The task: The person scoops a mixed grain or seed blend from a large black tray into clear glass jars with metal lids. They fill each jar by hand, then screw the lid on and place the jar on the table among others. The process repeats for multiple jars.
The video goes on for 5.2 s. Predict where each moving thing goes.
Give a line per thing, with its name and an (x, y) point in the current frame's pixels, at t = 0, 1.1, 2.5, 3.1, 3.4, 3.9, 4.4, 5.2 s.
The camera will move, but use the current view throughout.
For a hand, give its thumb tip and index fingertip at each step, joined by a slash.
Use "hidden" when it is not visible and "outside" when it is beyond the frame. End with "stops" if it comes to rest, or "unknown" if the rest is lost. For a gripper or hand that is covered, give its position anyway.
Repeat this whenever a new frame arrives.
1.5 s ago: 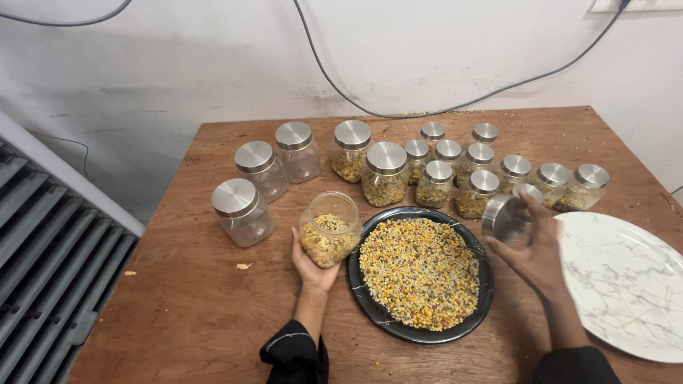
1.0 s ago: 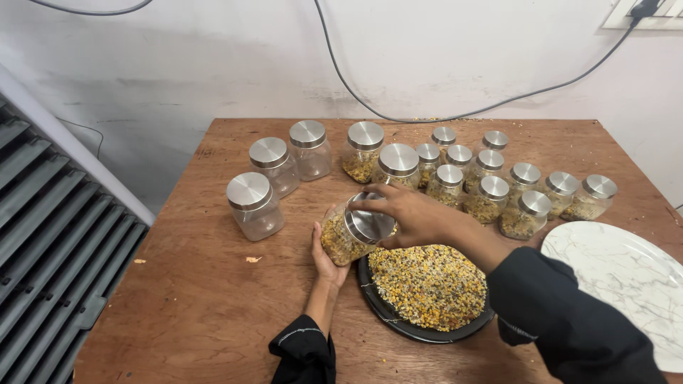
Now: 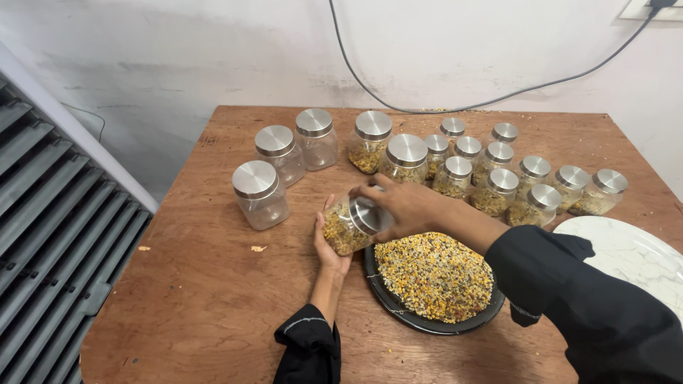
clear glass jar: (349, 224) (346, 220) (364, 191) stops
round metal lid: (370, 211) (363, 196) (364, 171) stops
clear glass jar: (318, 144) (318, 144) (319, 140) (357, 236) (387, 253) (346, 232) (342, 234) (363, 243)
round metal lid: (314, 122) (314, 122) (312, 116) (385, 229) (425, 255) (546, 284) (554, 280) (554, 280)
left hand: (319, 214)/(332, 196) (310, 217)/(321, 201) (345, 208)/(326, 200) (382, 259)/(338, 232) (396, 285)/(375, 233) (375, 258)/(311, 220) (370, 257)/(309, 223) (388, 272)/(337, 227)
right hand: (376, 244)/(355, 195) (361, 197)/(363, 175) (316, 144)/(298, 109) (387, 267)/(365, 213) (423, 280)/(406, 254) (517, 302)/(531, 257) (458, 315)/(459, 262) (431, 249)/(441, 253)

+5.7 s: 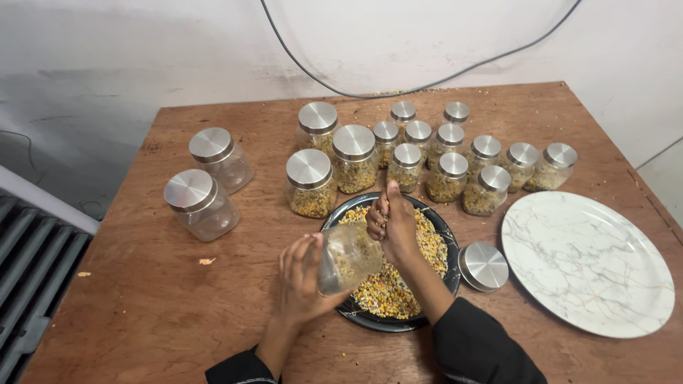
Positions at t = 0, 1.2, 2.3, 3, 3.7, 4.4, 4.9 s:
clear glass jar: (348, 258) (341, 254) (337, 256) (315, 244) (309, 243) (321, 246) (325, 248)
handful of mixed grains: (382, 222) (375, 218) (363, 230) (368, 245) (373, 259) (380, 220) (361, 210)
left hand: (354, 288)/(316, 237) (354, 286)/(311, 233) (353, 286)/(311, 233) (337, 273)/(281, 227) (332, 267)/(272, 229) (339, 275)/(286, 230) (341, 277)/(293, 229)
right hand: (396, 183)/(388, 213) (391, 185)/(380, 212) (373, 203)/(351, 233) (376, 216)/(363, 221) (351, 265)/(359, 257) (380, 186)/(381, 217) (377, 173)/(367, 200)

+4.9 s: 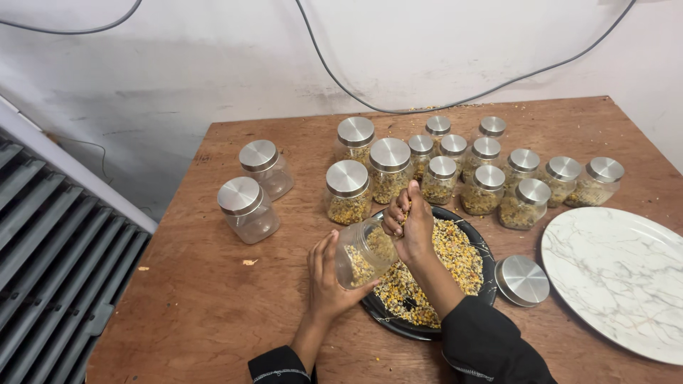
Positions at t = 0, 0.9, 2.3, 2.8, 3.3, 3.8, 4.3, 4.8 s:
clear glass jar: (365, 252) (366, 253) (367, 252) (366, 254) (367, 254) (359, 254) (323, 236) (337, 244)
handful of mixed grains: (401, 217) (404, 217) (405, 215) (402, 219) (396, 221) (391, 236) (386, 250) (382, 262)
left hand: (380, 282)/(335, 232) (381, 285)/(337, 234) (382, 284)/(338, 232) (382, 284)/(337, 233) (381, 285)/(338, 233) (381, 286)/(337, 232) (348, 260)/(291, 226) (357, 268)/(302, 228)
right hand: (418, 180)/(408, 207) (419, 183)/(409, 209) (416, 185)/(409, 211) (412, 186)/(408, 212) (409, 194)/(388, 221) (358, 220)/(368, 246) (376, 226)/(375, 224) (369, 271)/(364, 247)

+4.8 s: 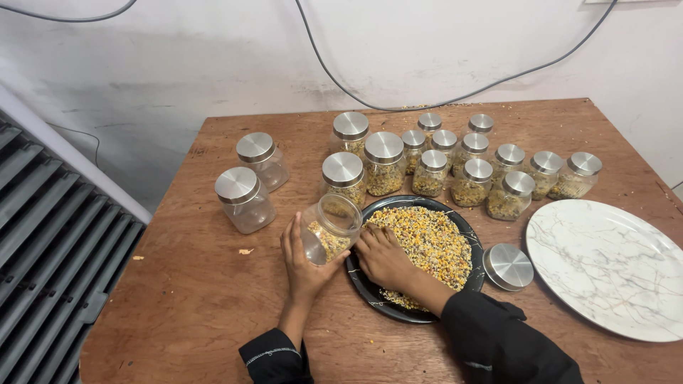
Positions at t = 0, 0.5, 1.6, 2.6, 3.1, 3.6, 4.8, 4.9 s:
clear glass jar: (331, 229) (336, 231) (356, 242) (365, 247) (366, 246) (365, 246) (351, 244) (353, 244)
handful of mixed grains: (374, 250) (400, 240) (396, 210) (397, 214) (400, 217) (386, 226) (421, 249) (420, 250)
left hand: (349, 252)/(297, 213) (354, 256)/(304, 213) (368, 273)/(329, 219) (379, 275)/(337, 224) (379, 278)/(340, 223) (379, 278)/(336, 218) (365, 273)/(319, 222) (368, 273)/(320, 222)
right hand: (361, 258)/(356, 235) (382, 242)/(390, 238) (402, 175)/(400, 206) (405, 182)/(403, 213) (405, 183)/(406, 216) (374, 202)/(372, 232) (399, 253)/(406, 242) (397, 251)/(407, 246)

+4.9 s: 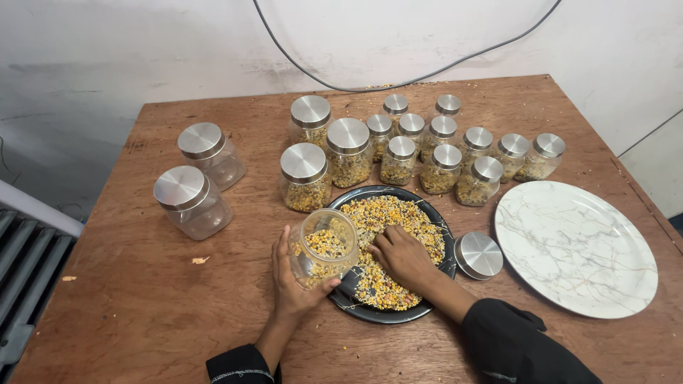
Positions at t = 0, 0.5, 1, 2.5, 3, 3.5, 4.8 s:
clear glass jar: (322, 250) (332, 249) (337, 253) (333, 254) (335, 254) (334, 253) (324, 249)
handful of mixed grains: (392, 246) (388, 220) (363, 211) (355, 219) (357, 220) (357, 221) hidden
left hand: (341, 279)/(285, 227) (348, 280)/(300, 229) (352, 285)/(308, 229) (349, 285)/(306, 229) (349, 285)/(307, 228) (349, 285)/(306, 229) (345, 279)/(295, 224)
right hand: (369, 250)/(379, 243) (372, 198)/(379, 228) (367, 179)/(365, 212) (357, 189)/(358, 224) (354, 193)/(361, 226) (352, 197)/(362, 228) (328, 224)/(331, 234)

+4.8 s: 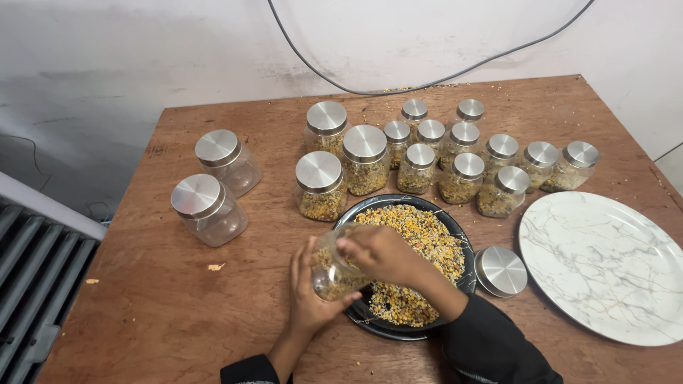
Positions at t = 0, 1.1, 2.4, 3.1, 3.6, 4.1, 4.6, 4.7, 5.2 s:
clear glass jar: (340, 265) (331, 259) (341, 269) (342, 267) (334, 261) (320, 267) (336, 274) (342, 276) (334, 277)
round metal lid: (502, 271) (502, 271) (502, 271) (502, 271) (502, 271) (497, 271) (498, 261) (495, 250) (352, 263)
handful of mixed grains: hidden (397, 264) (360, 247) (360, 247) hidden hidden hidden hidden hidden
left hand: (361, 296)/(311, 238) (351, 287)/(295, 237) (363, 298)/(319, 242) (363, 296)/(316, 239) (354, 286)/(304, 235) (324, 304)/(286, 244) (349, 312)/(299, 246) (354, 313)/(305, 247) (359, 307)/(313, 245)
right hand: (344, 240)/(347, 250) (374, 266)/(388, 261) (341, 221)/(355, 251) (342, 225)/(351, 248) (345, 258)/(341, 249) (480, 278)/(490, 239) (479, 287)/(494, 233) (468, 280)/(486, 220) (344, 305)/(327, 244)

